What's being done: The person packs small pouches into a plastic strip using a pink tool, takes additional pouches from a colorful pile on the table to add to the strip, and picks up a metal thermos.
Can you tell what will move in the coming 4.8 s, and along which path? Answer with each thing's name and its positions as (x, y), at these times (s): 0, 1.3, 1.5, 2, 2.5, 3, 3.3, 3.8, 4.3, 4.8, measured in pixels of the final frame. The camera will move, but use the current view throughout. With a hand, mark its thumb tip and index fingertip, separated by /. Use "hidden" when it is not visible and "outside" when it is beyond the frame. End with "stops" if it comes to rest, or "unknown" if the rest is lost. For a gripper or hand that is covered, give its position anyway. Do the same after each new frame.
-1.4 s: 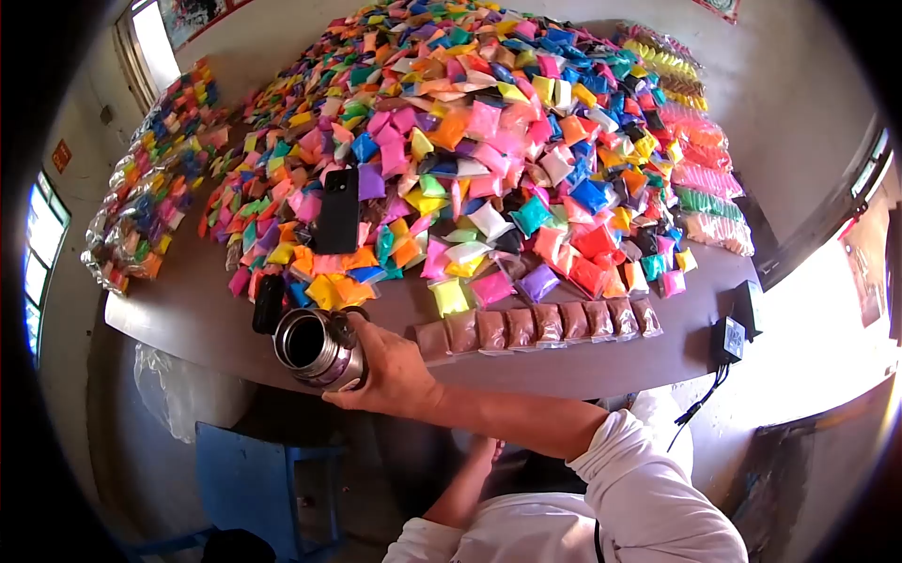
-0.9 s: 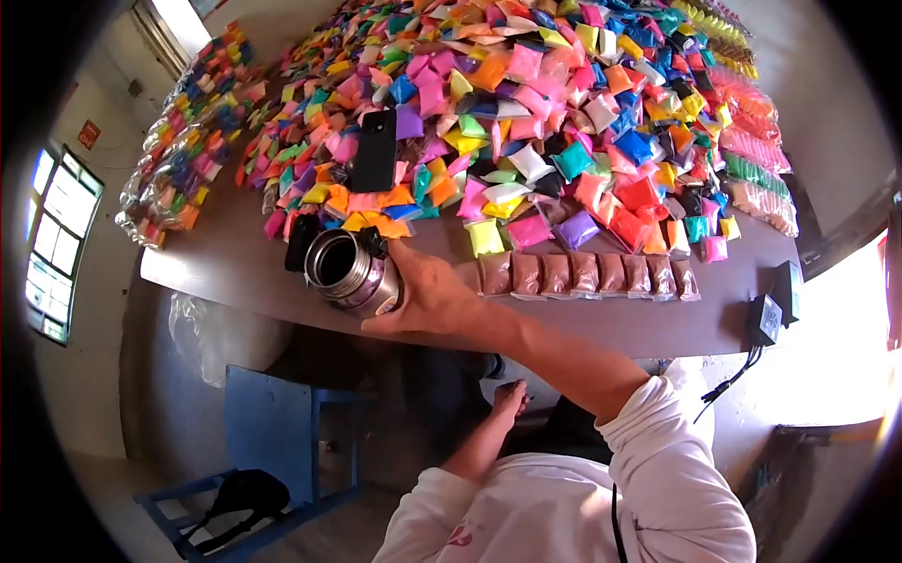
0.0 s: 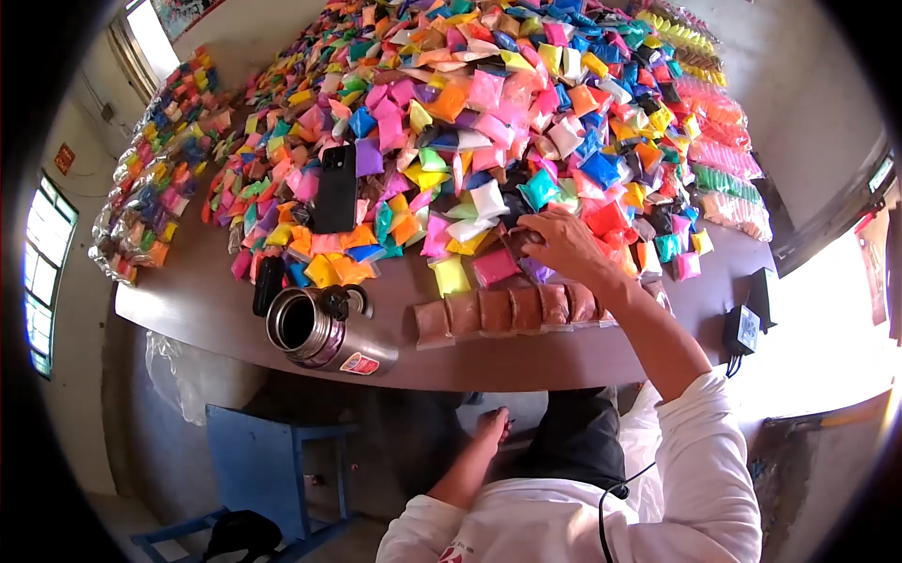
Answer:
brown pouch: (516, 243) (523, 247) (553, 211) (592, 225) (555, 226) (541, 228) (533, 229) (521, 231) stops
brown pouch: hidden hidden hidden hidden hidden hidden hidden hidden (556, 148) (594, 240)
right hand: (528, 245)/(523, 223) (533, 238)/(529, 227) (554, 216)/(550, 209) (592, 225)/(588, 223) (579, 210)/(578, 194) (503, 182)/(499, 160) (522, 178)/(518, 162) (558, 164)/(572, 152) (551, 159)/(556, 152) (610, 244)/(600, 238)

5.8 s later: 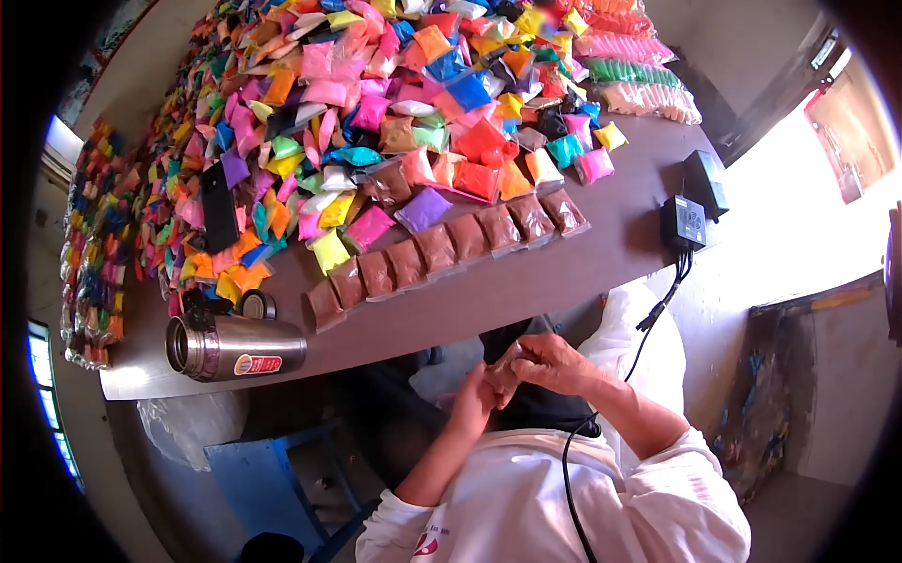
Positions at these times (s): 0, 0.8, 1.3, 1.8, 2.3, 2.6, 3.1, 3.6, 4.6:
brown pouch: (505, 372) (515, 363) (531, 403) (550, 444) (551, 427) (560, 432) stops
left hand: (479, 363)/(503, 374) (493, 368)/(510, 392) (512, 411)/(522, 429) (533, 452)/(536, 462) (537, 446)/(538, 463) (543, 448)/(543, 464) stops
right hand: (515, 364)/(517, 369) (514, 347)/(517, 367) (535, 387)/(533, 400) (558, 429)/(547, 436) (562, 433)/(547, 440) (566, 428)/(561, 428) (561, 434)/(557, 436) (565, 428)/(548, 427) (563, 421)/(550, 424)

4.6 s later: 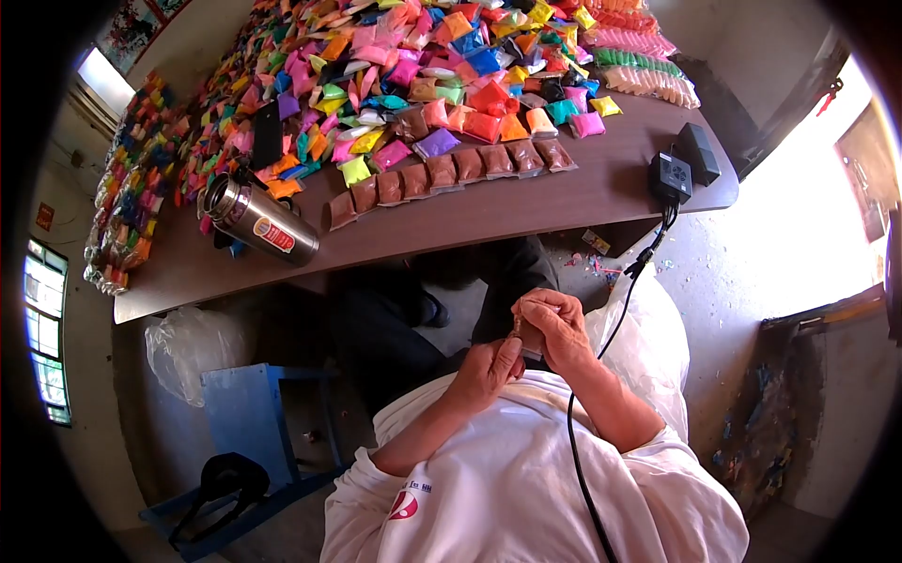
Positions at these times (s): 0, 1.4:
left hand: (516, 340)/(514, 370) (498, 325)/(506, 361)

